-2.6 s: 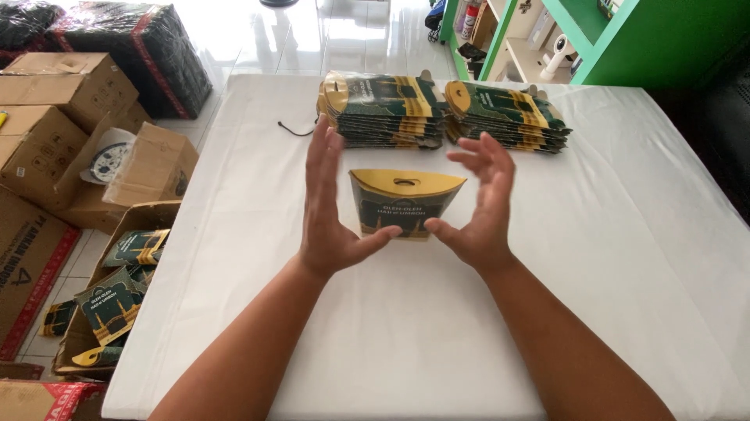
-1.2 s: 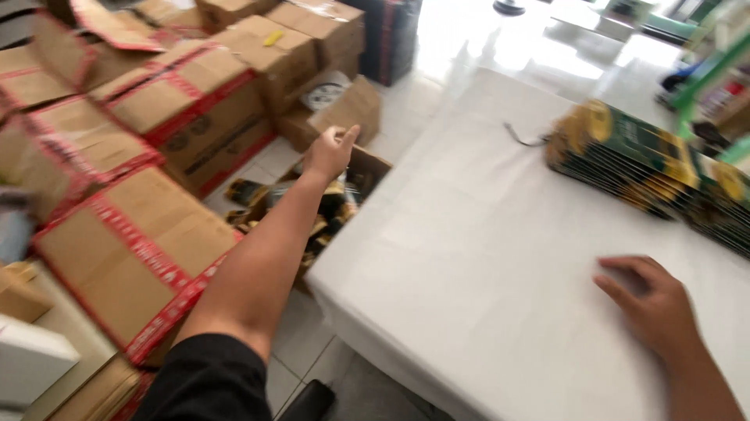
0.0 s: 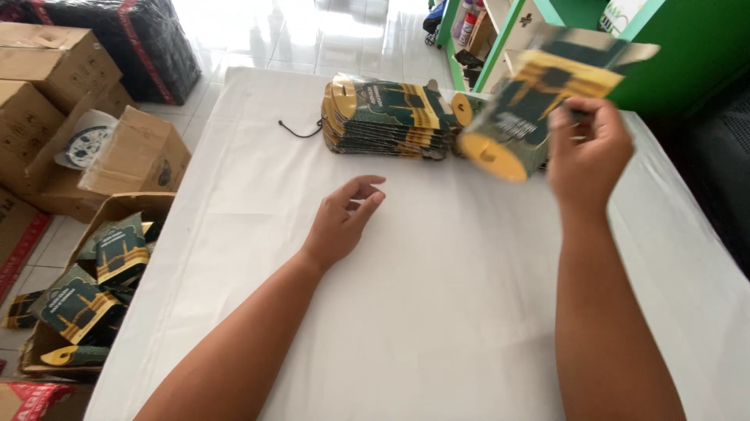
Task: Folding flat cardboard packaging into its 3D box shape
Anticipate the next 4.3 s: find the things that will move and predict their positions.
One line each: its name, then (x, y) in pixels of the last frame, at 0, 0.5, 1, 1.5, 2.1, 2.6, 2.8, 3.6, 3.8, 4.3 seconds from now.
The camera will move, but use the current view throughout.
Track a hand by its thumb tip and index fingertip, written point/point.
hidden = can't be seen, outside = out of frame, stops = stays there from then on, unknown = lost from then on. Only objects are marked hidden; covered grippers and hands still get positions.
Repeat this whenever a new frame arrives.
green and gold foldable cardboard box: (548, 105) (398, 186) (390, 193) (399, 197) (401, 214) (395, 210) (388, 208) (401, 205) stops
left hand: (379, 194)/(384, 184) (361, 192)/(362, 176) (417, 248)/(372, 152) (420, 247)/(364, 156) (384, 233)/(393, 207) (381, 224)/(379, 195) (359, 189)/(380, 174) (392, 235)/(393, 216) (393, 236)/(397, 223) (387, 249)/(401, 217)
right hand: (562, 110)/(567, 104) (428, 191)/(429, 169) (397, 216)/(408, 161) (419, 210)/(421, 190) (415, 227)/(403, 211) (445, 221)/(421, 203) (413, 234)/(405, 206) (405, 234)/(409, 212) (405, 236)/(400, 222) (403, 280)/(419, 214)

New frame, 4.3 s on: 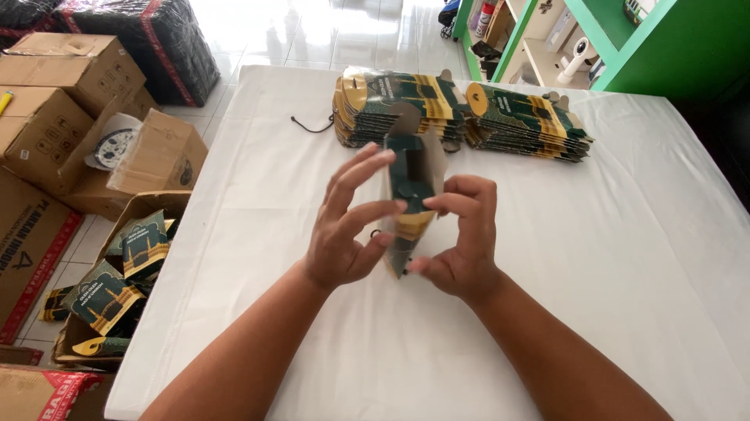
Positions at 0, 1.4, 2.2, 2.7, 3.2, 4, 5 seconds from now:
left hand: (391, 241)/(407, 209) (401, 227)/(395, 207) (400, 225)/(398, 217) (395, 209)/(379, 180) (399, 216)/(404, 195) (407, 221)/(379, 220) (395, 211)/(400, 193)
right hand: (409, 274)/(427, 207) (418, 221)/(441, 198) (410, 225)/(413, 215) (427, 243)/(433, 180) (405, 211)/(414, 199) (414, 208)/(424, 211) (407, 210)/(407, 180)

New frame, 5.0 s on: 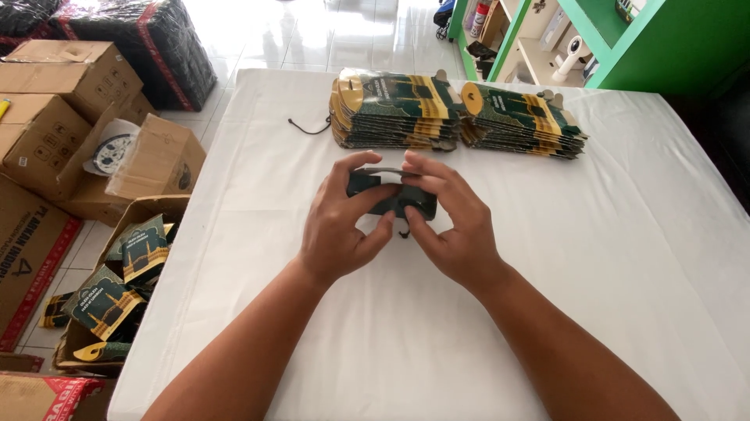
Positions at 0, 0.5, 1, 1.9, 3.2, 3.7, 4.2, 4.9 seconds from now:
green and gold foldable cardboard box: (393, 194) (394, 197) (386, 192) (395, 171) (409, 205) (409, 202) (410, 200) (400, 184)
left hand: (390, 210)/(395, 192) (404, 218)/(399, 204) (396, 205)/(390, 201) (374, 190)/(369, 167) (410, 257)/(402, 208) (405, 247)/(401, 205) (405, 248)/(397, 202) (392, 226)/(343, 134)
right hand: (402, 208)/(401, 179) (400, 209)/(398, 186) (398, 217)/(402, 177) (428, 188)/(429, 162) (454, 239)/(424, 179) (416, 212)/(425, 171) (419, 205)/(424, 166) (407, 210)/(437, 150)

